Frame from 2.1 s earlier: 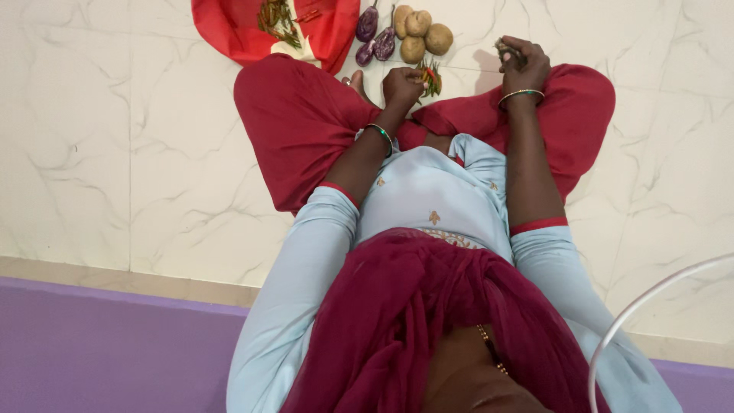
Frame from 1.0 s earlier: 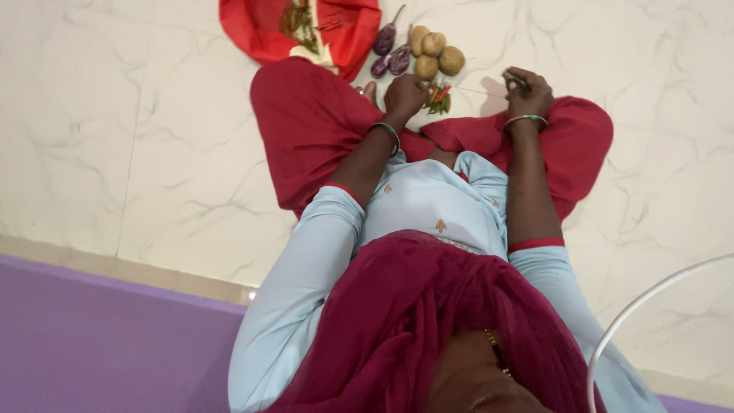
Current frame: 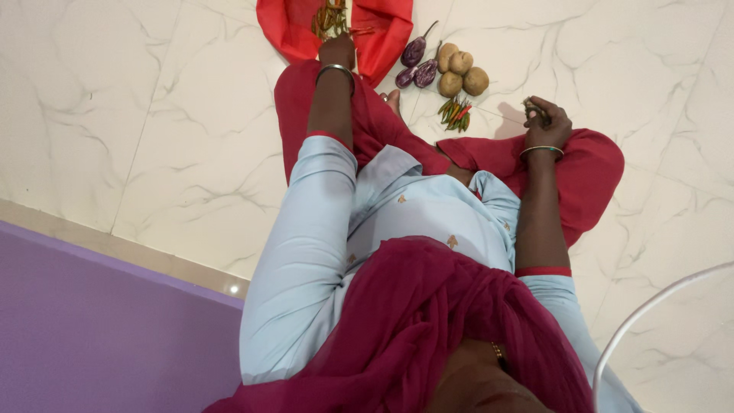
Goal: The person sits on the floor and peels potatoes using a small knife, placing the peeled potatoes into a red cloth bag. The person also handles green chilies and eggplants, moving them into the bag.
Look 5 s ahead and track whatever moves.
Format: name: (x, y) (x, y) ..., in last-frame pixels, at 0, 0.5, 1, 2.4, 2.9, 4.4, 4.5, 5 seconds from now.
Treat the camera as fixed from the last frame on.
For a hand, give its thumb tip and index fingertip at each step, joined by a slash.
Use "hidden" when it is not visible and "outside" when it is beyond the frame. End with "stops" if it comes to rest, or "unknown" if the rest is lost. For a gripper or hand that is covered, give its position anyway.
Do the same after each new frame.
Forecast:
bunch of green chili stems: (536, 110) (533, 109) (527, 109) (515, 117) (474, 130) stops
small handful of green chilies: hidden (329, 24) (332, 11) (365, 24) (451, 128) stops
left hand: (345, 50)/(345, 47) (340, 37)/(340, 36) (337, 11)/(333, 3) (374, 37)/(371, 25) (452, 135)/(456, 120) stops
right hand: (533, 114)/(533, 100) (531, 114)/(531, 99) (525, 113)/(525, 98) (512, 121)/(515, 108) (474, 134)/(465, 123) (467, 131)/(461, 123) stops

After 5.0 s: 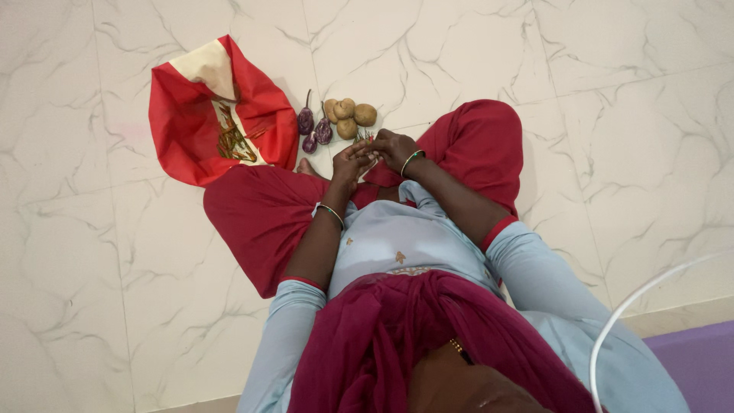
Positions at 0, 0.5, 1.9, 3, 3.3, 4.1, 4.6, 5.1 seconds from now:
red and cream cloth bag: (222, 114) (222, 114) (222, 114) (222, 114) (222, 114) (222, 114) (223, 130) (222, 128)
bunch of green chili stems: (378, 145) (380, 143) (380, 144) (409, 115) (427, 101) (429, 94) (422, 90) (420, 90)
left hand: (371, 156)/(367, 143) (370, 155)/(370, 145) (370, 156)/(368, 147) (364, 147)/(362, 143) (369, 148)/(364, 146) (216, 128)/(204, 122) (201, 138)/(187, 137) (198, 152)/(174, 137)
right hand: (377, 150)/(369, 148) (378, 146)/(370, 141) (379, 147)/(370, 145) (410, 117)/(401, 111) (429, 102)/(426, 91) (426, 95)/(423, 86) (419, 92)/(418, 83) (418, 93)/(416, 84)

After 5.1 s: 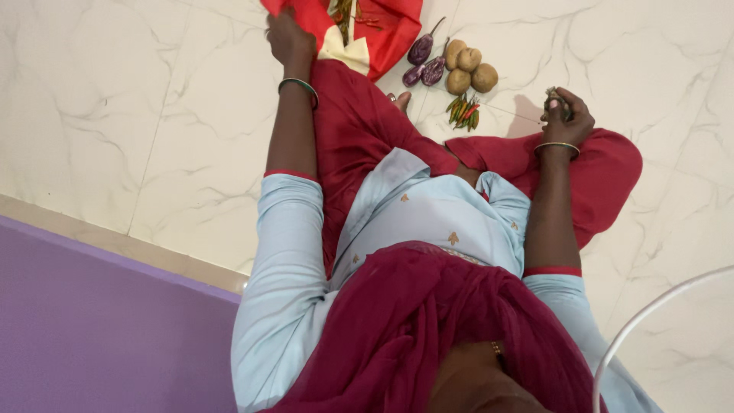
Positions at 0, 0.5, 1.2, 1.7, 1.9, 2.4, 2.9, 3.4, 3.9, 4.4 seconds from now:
red and cream cloth bag: (346, 23) outside (348, 10) (347, 2) stops
bunch of green chili stems: (557, 101) (550, 102) (547, 100) (548, 103) (549, 104) (549, 97) (551, 96) (551, 95) (543, 98) (541, 98)
left hand: (300, 33)/(287, 3) (401, 20)/(376, 7) (394, 53)/(388, 34) (376, 6)/(372, 8) outside outside (343, 9)/outside (339, 6)/outside outside (363, 19)/(368, 5)
right hand: (553, 102)/(558, 92) (544, 101)/(550, 91) (543, 100)/(548, 89) (545, 103)/(550, 92) (545, 104)/(551, 92) (545, 98)/(551, 87) (547, 96)/(553, 85) (547, 95)/(554, 84) (540, 96)/(546, 86) (538, 97)/(544, 87)

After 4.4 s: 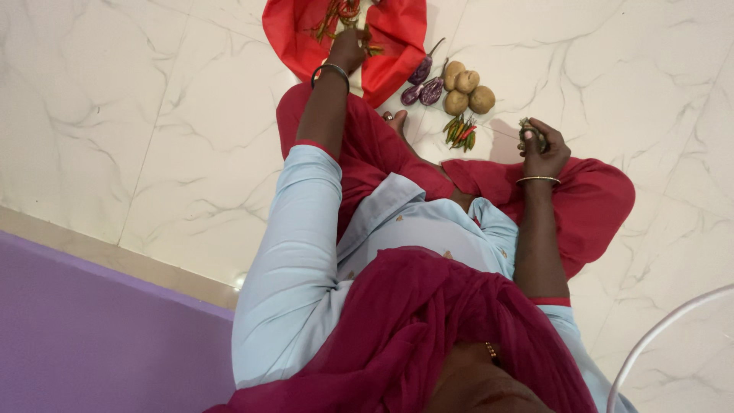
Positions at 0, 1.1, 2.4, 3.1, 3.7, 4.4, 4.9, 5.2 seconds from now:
bunch of green chili stems: (531, 131) (525, 139) (476, 150) (469, 150) (474, 147) (477, 140) (475, 143) (469, 149)
small handful of chilies: (360, 39) (437, 84) (453, 146) (449, 144) (453, 147) (453, 143) stops
left hand: (364, 46)/(370, 33) (440, 85)/(449, 78) (454, 156)/(462, 141) (451, 153)/(456, 138) (453, 158)/(460, 147) (454, 155)/(456, 145) stops
right hand: (528, 130)/(533, 121) (522, 137)/(526, 129) (474, 150)/(467, 144) (465, 153)/(462, 145) (471, 151)/(463, 144) (473, 143)/(468, 135) (472, 146)/(468, 136) (465, 155)/(459, 143)

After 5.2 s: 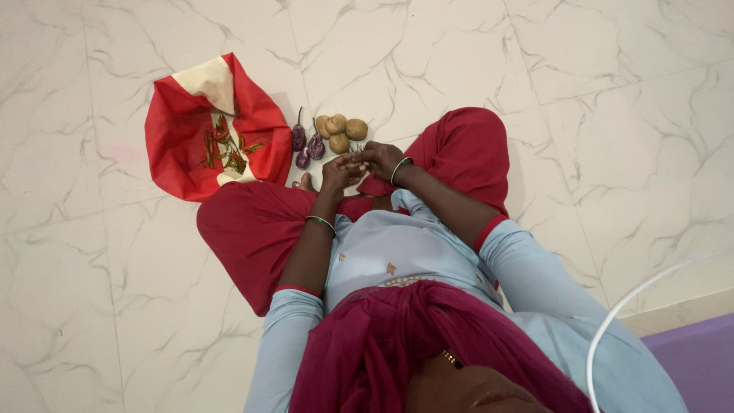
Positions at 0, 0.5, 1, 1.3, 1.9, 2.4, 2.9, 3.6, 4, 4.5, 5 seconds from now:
bunch of green chili stems: (367, 156) (365, 155) (365, 153) (365, 152) (369, 149) (369, 145) (367, 148) (370, 138) (370, 136) (366, 130) (362, 141)
right hand: (367, 163)/(356, 157) (366, 161)/(356, 157) (366, 158)/(356, 156) (365, 155)/(357, 152) (369, 153)/(360, 152) (370, 149)/(360, 148) (368, 152)/(359, 150) (367, 143)/(362, 141) (367, 137)/(361, 135) (363, 134)/(357, 132) (362, 144)/(353, 142)

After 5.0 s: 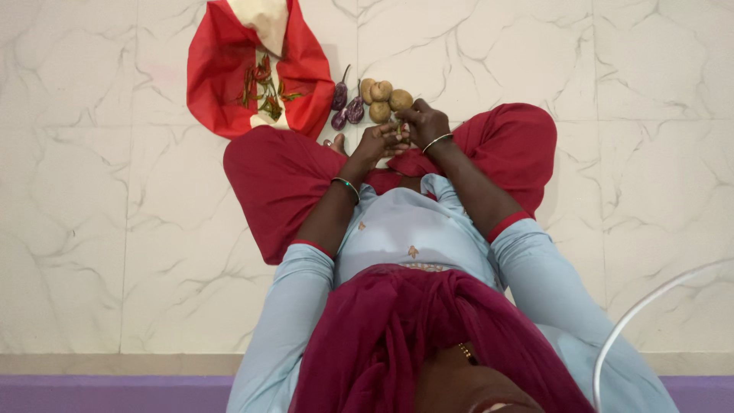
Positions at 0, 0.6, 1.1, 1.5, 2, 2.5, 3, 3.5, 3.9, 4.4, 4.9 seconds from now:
bunch of green and red chilies: (400, 132) (400, 132) (400, 132) (392, 126) (395, 119) (396, 120) (390, 116) (245, 90) (228, 96) stops
bunch of green chili stems: (408, 117) (438, 95) (444, 86) (449, 93) (447, 94) (446, 95) (450, 89) stops
cluster of brown potatoes: (383, 99) (383, 99) (383, 99) (383, 99) (383, 99) (383, 99) (383, 99) (383, 99) (383, 99) (373, 84) (384, 98)
left hand: (399, 135)/(402, 125) (378, 116)/(381, 117) (379, 110)/(376, 117) (419, 126)/(396, 121) (399, 113)/(392, 114) (403, 113)/(393, 116) (400, 120)/(390, 117) (237, 69)/(249, 74) (365, 72)/(341, 50) (404, 97)/(379, 64) (392, 129)/(395, 100)
right hand: (407, 120)/(399, 115) (429, 96)/(434, 87) (435, 88)/(441, 79) (439, 94)/(445, 85) stops

